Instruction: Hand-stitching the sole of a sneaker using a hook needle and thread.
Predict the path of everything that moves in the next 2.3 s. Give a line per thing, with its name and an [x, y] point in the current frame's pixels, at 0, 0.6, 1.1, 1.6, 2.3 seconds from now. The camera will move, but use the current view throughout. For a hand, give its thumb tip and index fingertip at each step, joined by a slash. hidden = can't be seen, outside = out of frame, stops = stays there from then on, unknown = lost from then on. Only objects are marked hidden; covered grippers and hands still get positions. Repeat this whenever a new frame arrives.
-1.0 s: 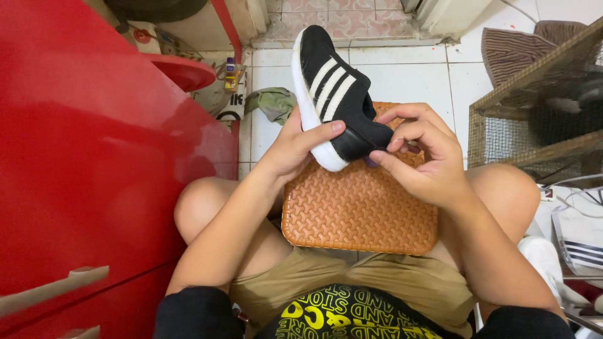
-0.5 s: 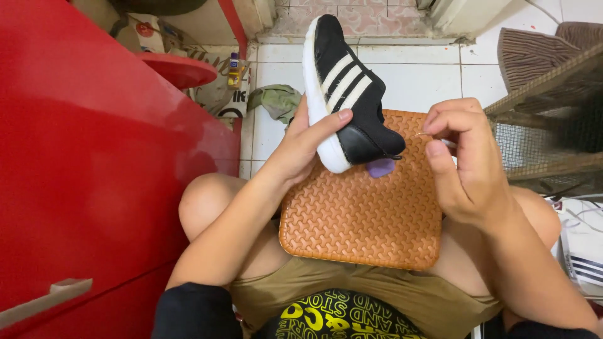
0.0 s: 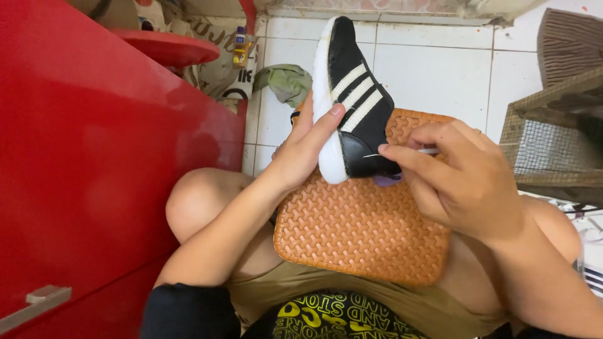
black sneaker with white stripes: [352, 101] [330, 107] stops
thin metal hook needle: [415, 153] [383, 161] [374, 166] stops
left hand: [338, 106]/[337, 77] [321, 111]/[313, 83] [316, 107]/[315, 85] [315, 106]/[305, 84] [316, 108]/[304, 84]
right hand: [412, 155]/[386, 149] [374, 172]/[354, 163] [382, 185]/[355, 172] stops

